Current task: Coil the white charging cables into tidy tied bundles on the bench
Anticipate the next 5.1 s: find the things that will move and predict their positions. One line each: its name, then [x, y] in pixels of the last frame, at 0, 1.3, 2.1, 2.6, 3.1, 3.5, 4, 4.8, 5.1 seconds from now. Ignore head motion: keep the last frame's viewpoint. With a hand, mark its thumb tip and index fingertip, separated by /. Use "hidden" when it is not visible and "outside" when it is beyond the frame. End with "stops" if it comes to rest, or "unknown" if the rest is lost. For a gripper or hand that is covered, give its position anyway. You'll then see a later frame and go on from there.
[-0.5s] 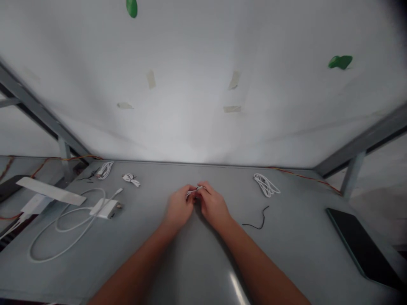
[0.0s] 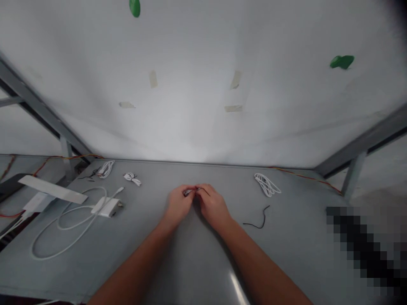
white charging cable: [192, 191] [208, 191] [199, 193] [198, 194] [207, 188] [199, 186] stops
black twist tie: [197, 188] [207, 192] [202, 191] [203, 192] [207, 188] [199, 186] stops
left hand: [193, 191]/[197, 189] [200, 198]/[209, 195] [200, 194]/[202, 192] [199, 195]/[203, 194] [207, 200]/[211, 194] [184, 185]/[184, 176] [182, 185]/[180, 175] stops
right hand: [201, 195]/[192, 195] [207, 196]/[210, 186] [206, 191]/[202, 193] [206, 193]/[202, 196] [209, 186]/[208, 191] [215, 186]/[214, 176] stops

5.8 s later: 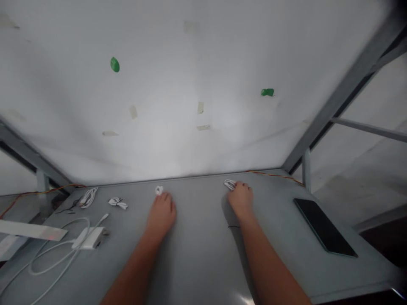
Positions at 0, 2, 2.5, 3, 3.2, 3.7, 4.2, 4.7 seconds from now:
white charging cable: [160, 191] [130, 204] stops
white charging cable: [231, 185] [189, 190] [196, 203] [190, 210] [189, 211] [191, 191] [197, 203] [193, 204]
left hand: [172, 203]/[174, 200] [105, 193]/[100, 195] [180, 200]/[181, 200] [186, 202]/[186, 202] [186, 200]/[186, 201] [135, 192]/[137, 192] [181, 204]/[177, 208] [189, 199]/[194, 201]
right hand: [235, 191]/[235, 186] [269, 176]/[276, 180] [208, 191]/[206, 191] [196, 201]/[193, 201] [196, 200]/[193, 200] unknown

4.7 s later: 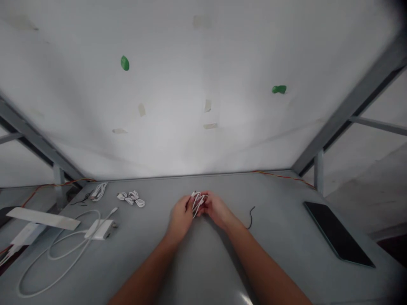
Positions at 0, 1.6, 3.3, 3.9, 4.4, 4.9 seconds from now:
white charging cable: [198, 202] [189, 196] [188, 199] [190, 196] [189, 199] [190, 203]
black twist tie: [251, 220] [242, 223] [178, 197] [190, 193] [192, 196] [194, 199]
left hand: [194, 197]/[198, 199] [188, 191]/[191, 199] [184, 195]/[185, 198] [187, 200]/[189, 193] [190, 201]/[194, 194] [193, 205]/[198, 202]
right hand: [199, 198]/[199, 197] [253, 221]/[252, 221] [193, 211]/[190, 213] [196, 203]/[187, 204] [198, 200]/[192, 204] [196, 201]/[196, 203]

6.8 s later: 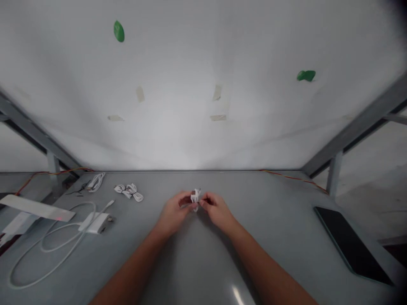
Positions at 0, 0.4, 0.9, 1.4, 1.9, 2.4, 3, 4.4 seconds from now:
white charging cable: [135, 192] [135, 192] [135, 192] [135, 192] [135, 192] [135, 192] [135, 192] [201, 196]
white charging cable: [196, 199] [195, 199] [194, 198] [194, 198] [194, 198] [186, 189] [120, 189] [120, 189]
black twist tie: [197, 200] [195, 198] [195, 196] [195, 196] [195, 196] [186, 191] [120, 189] [120, 189]
black twist tie: [135, 192] [135, 192] [135, 192] [135, 192] [135, 192] [135, 192] hidden [201, 196]
left hand: [197, 204]/[200, 199] [188, 199]/[197, 199] [178, 195]/[178, 185] [179, 195]/[178, 185] [178, 194]/[179, 186] [184, 195]/[183, 197] [146, 191]/[139, 200] [193, 196]/[193, 186]
right hand: [199, 202]/[203, 206] [200, 196]/[198, 198] [208, 196]/[208, 183] [207, 196]/[206, 184] [207, 196]/[206, 185] [207, 196]/[206, 185] [208, 196]/[206, 185] [202, 197]/[204, 207]

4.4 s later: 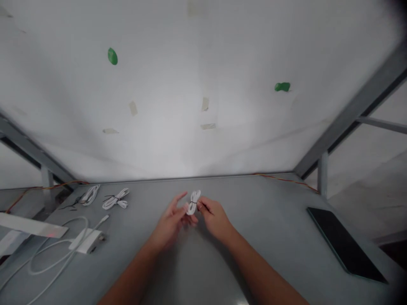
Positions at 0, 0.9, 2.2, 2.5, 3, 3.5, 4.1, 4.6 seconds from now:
white charging cable: [193, 202] [182, 212] [239, 191] [241, 191] stops
white charging cable: [116, 199] [116, 199] hidden [123, 197] [172, 198] [194, 210] [193, 212] [193, 218]
white charging cable: [121, 203] [121, 203] [121, 203] [134, 195] stops
black twist tie: [116, 199] [116, 199] hidden hidden hidden [194, 208] [193, 210] [193, 213]
black twist tie: [194, 202] [204, 205] [268, 228] stops
left hand: [187, 203]/[188, 193] [190, 205]/[184, 217] unknown
right hand: [196, 203]/[199, 214] [211, 204]/[218, 213] [244, 195]/[245, 191] [226, 195]/[225, 192] [199, 199]/[197, 208] [191, 212]/[189, 209] [193, 212]/[192, 210] [197, 216]/[195, 218]

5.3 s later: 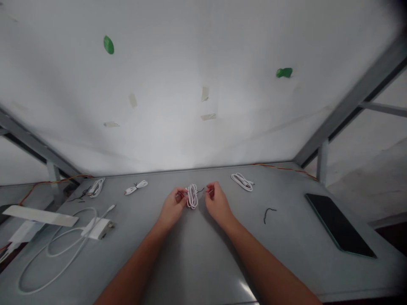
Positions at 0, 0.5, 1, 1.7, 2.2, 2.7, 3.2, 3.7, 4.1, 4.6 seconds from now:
white charging cable: [192, 196] [203, 197] [221, 183] [236, 178] stops
white charging cable: [136, 187] [136, 187] [136, 187] [136, 187] [136, 187] [139, 185] [189, 192] [194, 194] [196, 196] [187, 199]
black twist tie: [202, 190] [195, 196] [187, 202] [187, 198] [203, 194] [248, 197] [252, 200] stops
black twist tie: [136, 187] [136, 187] [136, 187] [136, 187] [136, 187] [138, 185] [189, 192] [198, 192] [197, 194] [195, 197]
left hand: [192, 195]/[187, 192] [201, 202]/[201, 199] [184, 189]/[181, 189] [186, 189]/[185, 193] [171, 188]/[172, 190] [137, 190]/[137, 187] [187, 188]/[188, 190] [189, 190]/[191, 192] [203, 205]/[201, 199] [193, 190]/[190, 200]
right hand: [204, 192]/[207, 188] [199, 208]/[198, 195] [230, 188]/[224, 186] [194, 202]/[189, 204] [217, 199]/[213, 203] [243, 184]/[241, 184] [199, 191]/[198, 203] [202, 195]/[202, 202] [198, 199]/[198, 205] [202, 200]/[201, 206]

